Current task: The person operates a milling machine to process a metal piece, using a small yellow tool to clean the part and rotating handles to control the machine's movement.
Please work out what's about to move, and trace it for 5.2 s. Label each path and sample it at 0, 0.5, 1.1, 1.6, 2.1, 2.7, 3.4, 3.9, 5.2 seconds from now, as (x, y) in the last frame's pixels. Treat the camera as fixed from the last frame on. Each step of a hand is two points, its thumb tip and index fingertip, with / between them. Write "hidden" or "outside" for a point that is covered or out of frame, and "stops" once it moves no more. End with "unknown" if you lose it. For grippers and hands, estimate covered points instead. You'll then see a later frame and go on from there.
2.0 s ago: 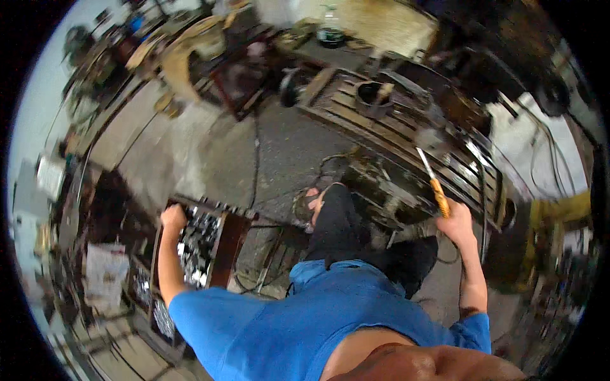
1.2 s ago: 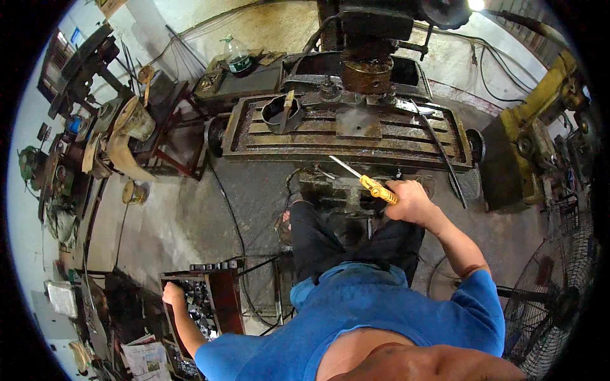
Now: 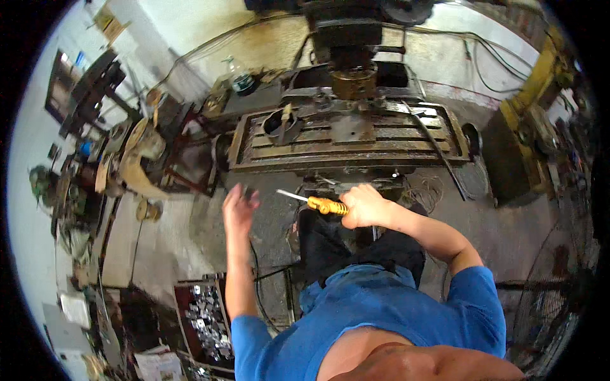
yellow air blow gun: (322, 205) (287, 214) (404, 136) (403, 175) stops
feed lever with pale handle: (502, 5) (502, 5) (502, 5) hidden hidden (508, 63) (491, 77) (499, 84) (496, 78)
small metal block: (251, 194) (246, 198) (353, 121) (353, 119) (353, 112) (352, 111) (336, 113) (189, 254) hidden
left hand: (236, 189)/(242, 186) (239, 188)/(244, 191) (355, 129)/(346, 122) (353, 125)/(351, 119) (353, 118)/(346, 110) (356, 117)/(344, 115) (341, 118)/(334, 110) (194, 252)/(189, 247) (162, 289)/(165, 285)
right hand: (353, 218)/(354, 209) (317, 222)/(319, 212) (416, 161)/(416, 158) (409, 182)/(409, 174) (500, 113)/(497, 92) (546, 103)/(535, 84) (519, 122)/(515, 110) (522, 119)/(519, 107) (524, 123)/(521, 110)

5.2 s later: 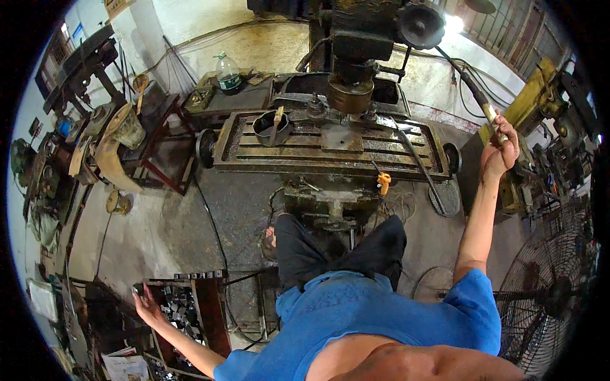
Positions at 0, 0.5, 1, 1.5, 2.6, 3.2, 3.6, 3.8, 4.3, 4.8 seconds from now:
yellow air blow gun: (383, 181) (383, 181) (383, 181) (391, 175) (306, 203) (285, 236) (376, 150) (370, 147) (384, 177) (384, 182)
feed lever with pale handle: (481, 100) (494, 81) (506, 46) stops
small metal block: (138, 289) (171, 203) (169, 214) (169, 228) (217, 207) (234, 222) (280, 172) (313, 141) (337, 132) (345, 124)
left hand: (135, 291)/(137, 286) (159, 200)/(167, 202) (160, 215)/(166, 212) (161, 227)/(167, 224) (209, 204)/(215, 201) (230, 214)/(233, 216) (285, 164)/(283, 169) (320, 146)/(309, 147) (338, 141)/(332, 133) (344, 131)/(344, 124)
right hand: (503, 140)/(501, 129) (526, 102)/(518, 92) (420, 185)/(416, 178) (386, 189)/(385, 180) (331, 219)/(336, 208) (311, 245)/(310, 235) (380, 165)/(385, 163) (376, 161)/(380, 160) (386, 188)/(385, 184) (401, 194)/(398, 186)

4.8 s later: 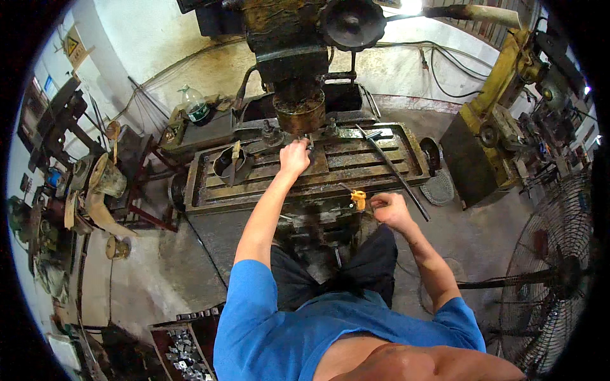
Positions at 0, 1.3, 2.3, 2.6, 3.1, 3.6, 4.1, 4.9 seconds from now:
feed lever with pale handle: (464, 12) (458, 69) (448, 96) (445, 100) (447, 109) (448, 92) (465, 82) (468, 27)
small metal block: (308, 144) (301, 142) (293, 142) (264, 173) (175, 262) (170, 340) hidden hidden
left hand: (308, 152)/(306, 144) (305, 147)/(292, 148) (298, 147)/(293, 143) (269, 173)/(268, 166) (181, 262)/(178, 256) (174, 340)/(166, 338) (187, 340)/(181, 339) (175, 341)/(166, 338)
right hand: (378, 210)/(374, 200) (514, 111)/(497, 83) (477, 142)/(475, 126) (470, 148)/(470, 132) (465, 139)/(461, 133) (472, 125)/(469, 115) (487, 106)/(484, 92) (512, 30)/(500, 17)

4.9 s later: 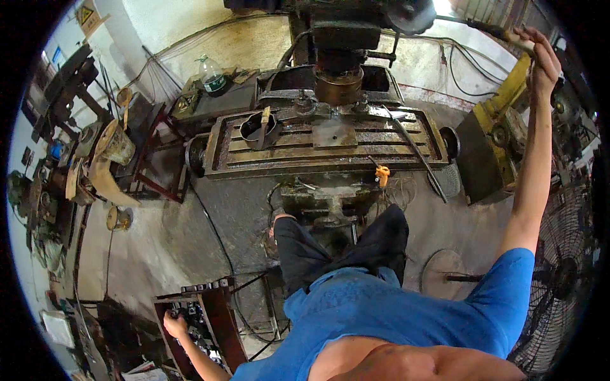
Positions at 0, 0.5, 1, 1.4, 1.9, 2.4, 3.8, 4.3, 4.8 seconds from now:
yellow air blow gun: (382, 174) (379, 175) (401, 161) (352, 130) (339, 180) (382, 157) (382, 175) stops
feed lever with pale handle: (499, 33) (499, 24) (499, 24) (499, 24) (499, 24) (499, 24) (504, 27) (487, 83) (489, 87)
small metal block: (174, 312) (161, 262) (210, 215) (191, 227) (244, 199) (331, 123) (329, 115) stops
left hand: (178, 315)/(168, 312) (156, 264)/(158, 260) (203, 213)/(208, 205) (198, 228)/(195, 218) (246, 193)/(245, 191) (333, 130)/(321, 125) (333, 121)/(324, 117) stops
right hand: (537, 44)/(529, 31) (387, 184)/(383, 184) (395, 181)/(386, 164) (362, 142)/(365, 143) (362, 199)/(366, 190) (397, 181)/(399, 175) (545, 47)/(533, 25) (512, 122)/(508, 110) (505, 122)/(506, 121)

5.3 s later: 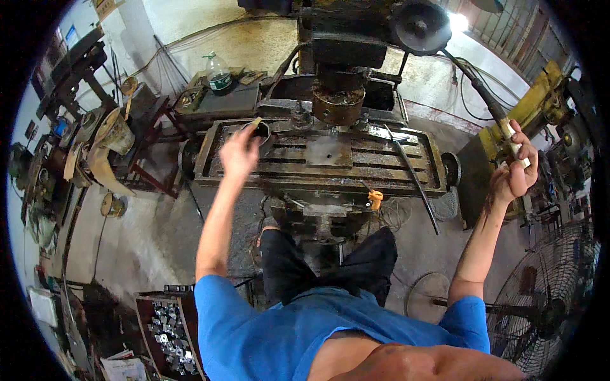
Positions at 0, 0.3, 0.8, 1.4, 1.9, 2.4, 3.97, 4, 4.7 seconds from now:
feed lever with pale handle: (497, 111) (491, 110) (493, 115) (487, 121) (478, 124) (477, 126) (528, 66) (526, 64) (524, 51)
small oil brush: (253, 130) (245, 132) (300, 132) (321, 133) (326, 141) (326, 141) (301, 130) (299, 130) (254, 133)
left hand: (259, 138)/(254, 125) (233, 156)/(235, 140) (295, 136)/(295, 131) (306, 138)/(306, 135) (306, 148)/(310, 145) (305, 148)/(310, 145) (287, 137)/(286, 135) (281, 139)/(280, 137) (245, 151)/(237, 144)
right hand: (515, 163)/(518, 155) (508, 159)/(512, 151) (510, 161)/(512, 155) (499, 168)/(502, 163) (487, 174)/(489, 170) (488, 169)/(488, 169) (552, 79)/(549, 70) (548, 81)/(547, 69) (366, 208)/(365, 204)

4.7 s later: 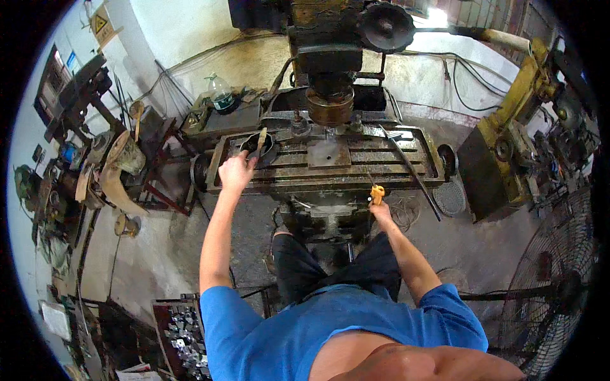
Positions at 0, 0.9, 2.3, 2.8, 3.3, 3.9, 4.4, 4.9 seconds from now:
yellow air blow gun: (377, 193) (346, 153) (302, 261) (300, 262) (273, 241) (367, 171) (379, 161) (374, 196)
small metal block: hidden hidden hidden (167, 299) (217, 236) (304, 167) (322, 154) (329, 142)
left hand: (253, 160)/(246, 155) (171, 261)/(169, 253) (196, 319)/(190, 320) (165, 300)/(169, 298) (209, 232)/(213, 230) (309, 171)/(301, 169) (322, 160)/(319, 152) (328, 147)/(326, 143)
right hand: (371, 207)/(371, 204) (356, 168)/(362, 165) (328, 264)/(319, 253) (329, 266)/(323, 255) (300, 251)/(301, 242) (377, 188)/(384, 184) (387, 188)/(377, 181) (382, 202)/(383, 192)

